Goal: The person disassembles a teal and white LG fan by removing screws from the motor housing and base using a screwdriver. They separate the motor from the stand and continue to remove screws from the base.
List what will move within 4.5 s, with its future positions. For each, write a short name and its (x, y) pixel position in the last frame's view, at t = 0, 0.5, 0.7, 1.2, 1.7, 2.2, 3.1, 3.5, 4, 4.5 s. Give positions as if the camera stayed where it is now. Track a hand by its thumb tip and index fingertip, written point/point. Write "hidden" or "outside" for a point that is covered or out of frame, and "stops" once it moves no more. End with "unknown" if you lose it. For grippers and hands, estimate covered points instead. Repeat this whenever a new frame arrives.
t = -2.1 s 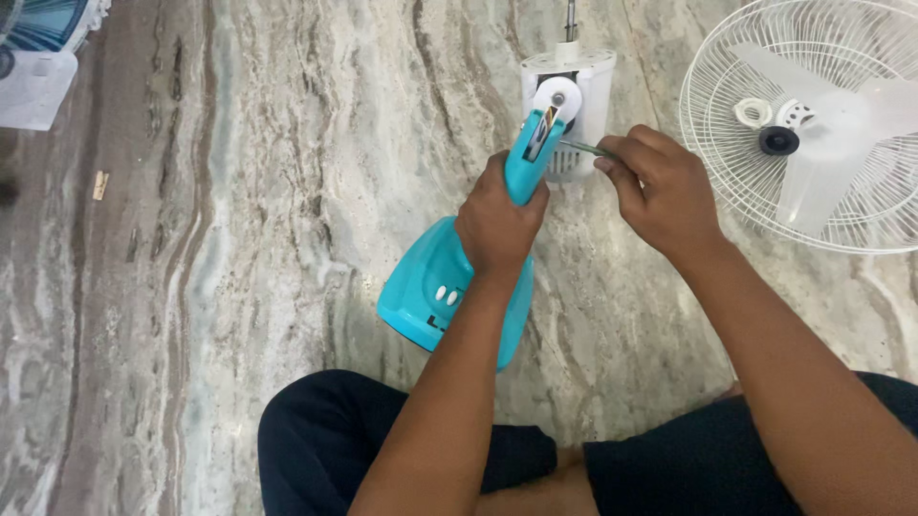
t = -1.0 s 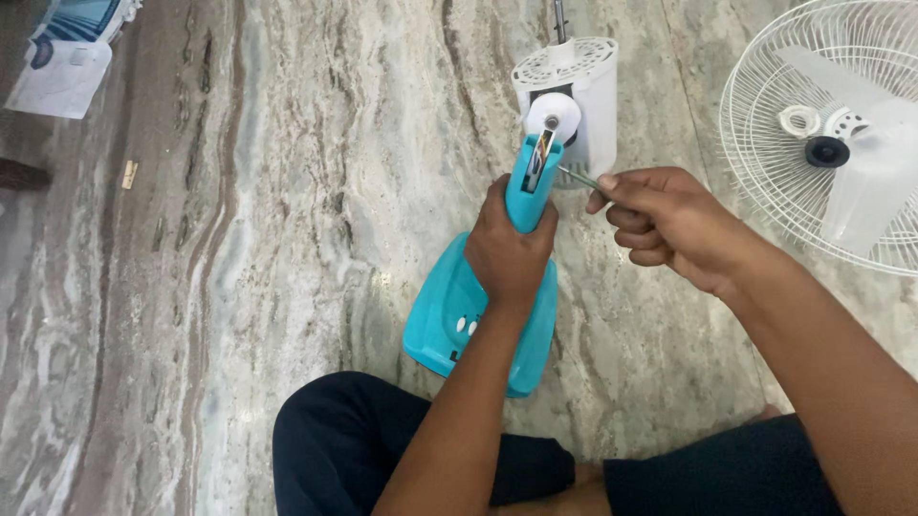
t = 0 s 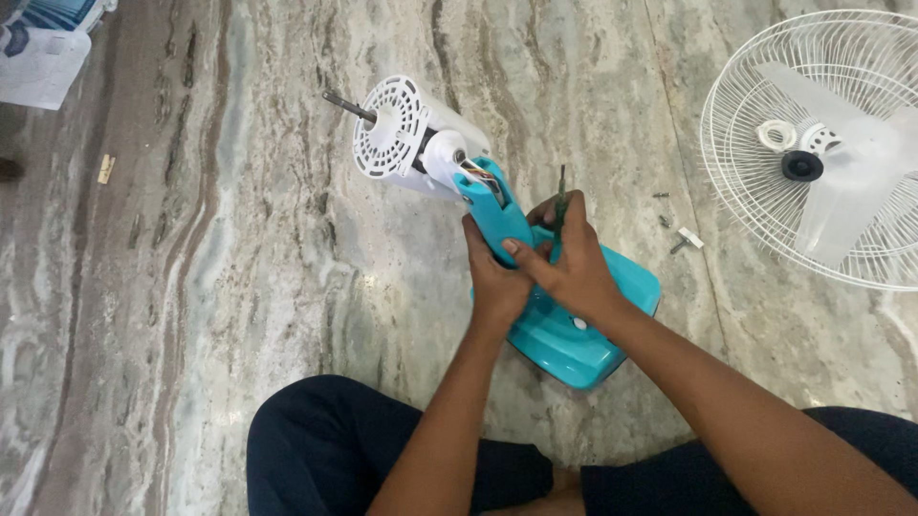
teal and white table fan body: (502, 229) (480, 217) (467, 211) (482, 204) (498, 211) (503, 210) (487, 212) (503, 212) (504, 208) (501, 202)
green-handled screwdriver: (561, 208) (575, 202) (547, 199) (535, 215) (551, 217) (563, 212) (532, 218) (557, 201) (571, 197) (593, 185)
left hand: (547, 240)/(496, 205) (528, 221)/(476, 199) (515, 205)/(461, 195) (519, 219)/(477, 199) (534, 221)/(481, 197) (539, 221)/(488, 199) (516, 217)/(507, 204) (547, 209)/(520, 199) (541, 209)/(505, 194) (538, 207)/(507, 197)
right hand: (512, 247)/(551, 222) (563, 195)/(573, 221) (543, 201)/(532, 201) (522, 218)/(525, 207) (540, 217)/(546, 209) (548, 214)/(554, 207) (495, 231)/(512, 210) (517, 213)/(542, 205) (532, 200)/(538, 202) (544, 188)/(554, 188)

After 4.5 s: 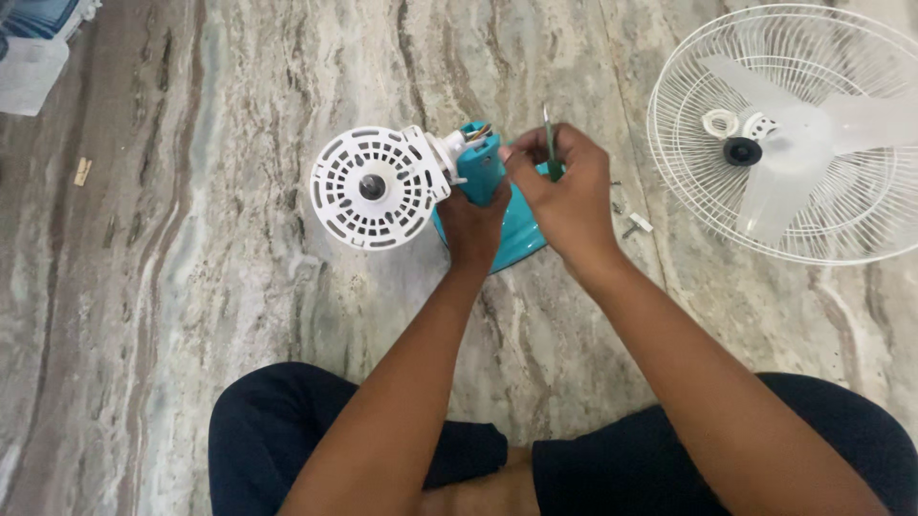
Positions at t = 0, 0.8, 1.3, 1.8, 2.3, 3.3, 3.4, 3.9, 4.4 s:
teal and white table fan body: (473, 179) (487, 167) (484, 172) (446, 164) (472, 189) stops
green-handled screwdriver: (551, 149) (800, 103) (522, 154) (481, 147) (512, 118) (492, 130) (494, 135) (484, 130) (492, 134)
left hand: (507, 183)/(479, 174) (518, 186)/(487, 155) (513, 202)/(512, 168) (481, 175)/(436, 139) (466, 223)/(496, 163) (456, 239)/(494, 179) stops
right hand: (506, 152)/(516, 154) (799, 136)/(783, 80) (519, 149)/(508, 132) (477, 143)/(469, 130) (506, 130)/(502, 106) (490, 141)/(487, 126) (490, 146)/(488, 133) (493, 148)/(485, 126) (506, 152)/(500, 124)

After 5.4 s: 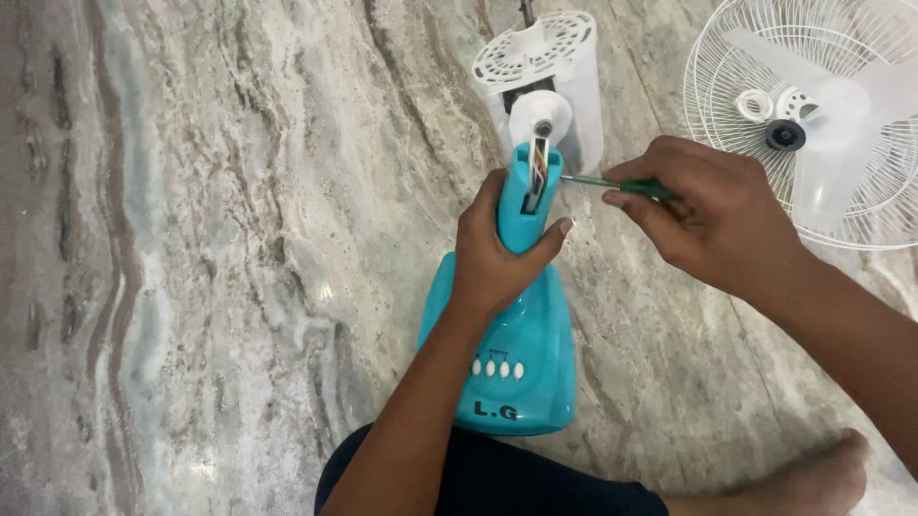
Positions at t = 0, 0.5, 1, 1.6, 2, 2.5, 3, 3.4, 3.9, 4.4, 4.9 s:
teal and white table fan body: (519, 234) (530, 238) (521, 234) (528, 234) (529, 235) (530, 239) (531, 237) (536, 237) (536, 233) (531, 227) (548, 246)
green-handled screwdriver: (625, 185) (621, 197) (597, 169) (599, 182) (623, 179) (598, 173) (599, 170) (603, 174) (596, 166) (587, 159) (581, 166)
left hand: (563, 228)/(530, 188) (565, 224)/(542, 190) (555, 219)/(531, 196) (560, 223)/(536, 196) (563, 223)/(540, 188) (565, 225)/(541, 188) (566, 227)/(542, 198) (571, 222)/(548, 196) (572, 222)/(547, 199) (564, 218)/(549, 179) (577, 229)/(565, 193)
right hand: (610, 205)/(616, 182) (625, 186)/(611, 211) (615, 187)/(610, 164) (618, 192)/(609, 211) (610, 196)/(607, 173) (623, 182)/(617, 165) (617, 184)/(616, 164) (609, 170)/(603, 202) (618, 176)/(616, 153) (629, 165)/(610, 146) (601, 177)/(573, 163)

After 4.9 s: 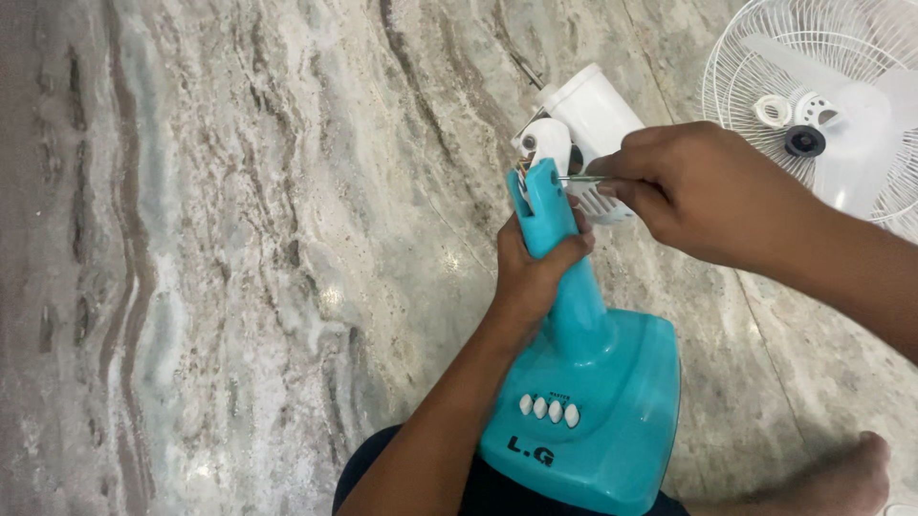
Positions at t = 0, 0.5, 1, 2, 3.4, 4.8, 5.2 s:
teal and white table fan body: (559, 258) (561, 259) (561, 259) (545, 239) (509, 196) (493, 175) (511, 198)
green-handled screwdriver: (595, 179) (594, 178) (592, 181) (610, 142) (525, 154) (476, 153) (440, 111)
left hand: (589, 241)/(576, 205) (589, 238)/(576, 204) (589, 244)/(576, 206) (583, 222)/(563, 194) (425, 317)/(413, 272) (416, 310)/(397, 283) (417, 214)/(417, 210)
right hand: (615, 191)/(586, 176) (604, 189)/(596, 180) (617, 190)/(609, 185) (617, 162)/(626, 153) (510, 192)/(513, 134) (469, 154)/(486, 98) (445, 144)/(441, 76)

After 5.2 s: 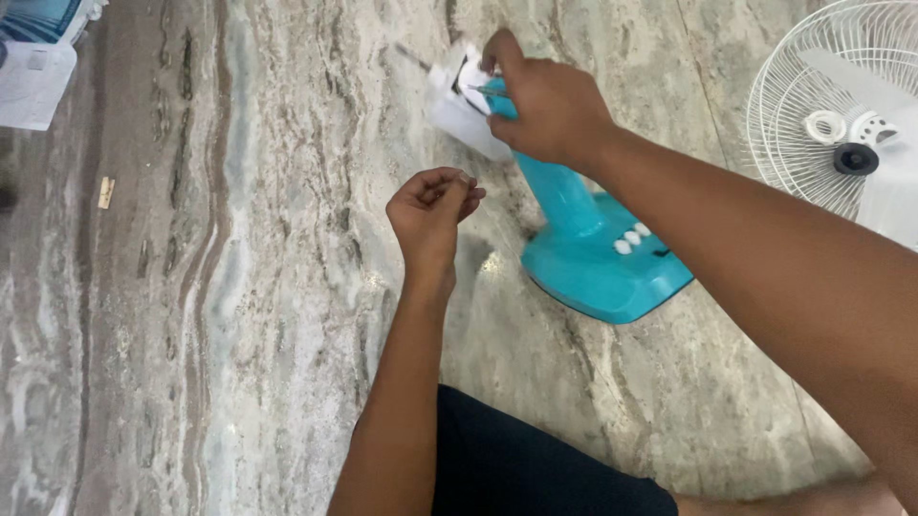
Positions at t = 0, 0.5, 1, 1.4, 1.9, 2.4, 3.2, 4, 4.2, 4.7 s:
teal and white table fan body: (545, 172) (562, 191) (566, 190) (580, 193) (572, 195) (544, 222) (514, 208) (518, 211) (519, 210) (529, 211)
green-handled screwdriver: (491, 92) (486, 143) (523, 192) outside (831, 125) (768, 163) (555, 156) (519, 152) (513, 143) (523, 147)
left hand: (462, 180)/(463, 177) (457, 168)/(458, 165) (512, 183)/(515, 176) (508, 180)/(507, 183) (529, 172)/(514, 160) (522, 181)/(512, 174) (512, 195)/(494, 155) (524, 204)/(509, 156) (525, 206)/(506, 155) (534, 211)/(525, 162)
right hand: (492, 121)/(493, 61) (481, 183)/(486, 136) (535, 179)/(527, 169) (825, 86)/(841, 85) (714, 250)/(724, 239) (724, 167)/(735, 168) (560, 174)/(538, 147) (535, 168)/(512, 141) (547, 161)/(516, 137) (546, 158)/(543, 150)

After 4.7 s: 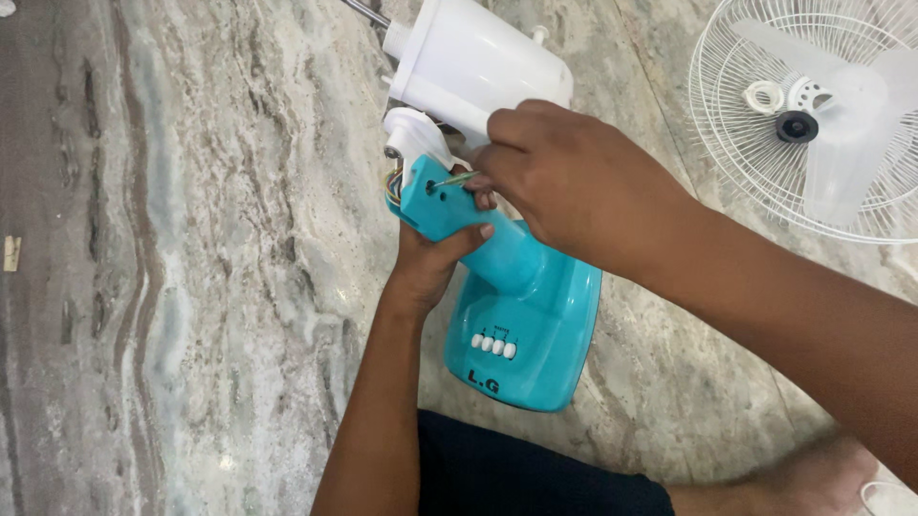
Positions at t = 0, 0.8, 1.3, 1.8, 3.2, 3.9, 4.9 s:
green-handled screwdriver: (465, 178) (464, 175) (467, 176) (467, 177) (473, 177) (476, 178) (501, 180)
left hand: (490, 236)/(473, 184) (496, 232)/(478, 185) (498, 232)/(486, 187) (493, 229)/(477, 174) (501, 233)/(489, 182) (502, 233)/(492, 184) (513, 234)/(500, 179)
right hand: (493, 188)/(489, 179) (520, 171)/(489, 157) (493, 183)/(476, 157) (494, 192)/(491, 180) (514, 189)/(485, 163) (533, 191)/(513, 182) (525, 199)/(520, 192)

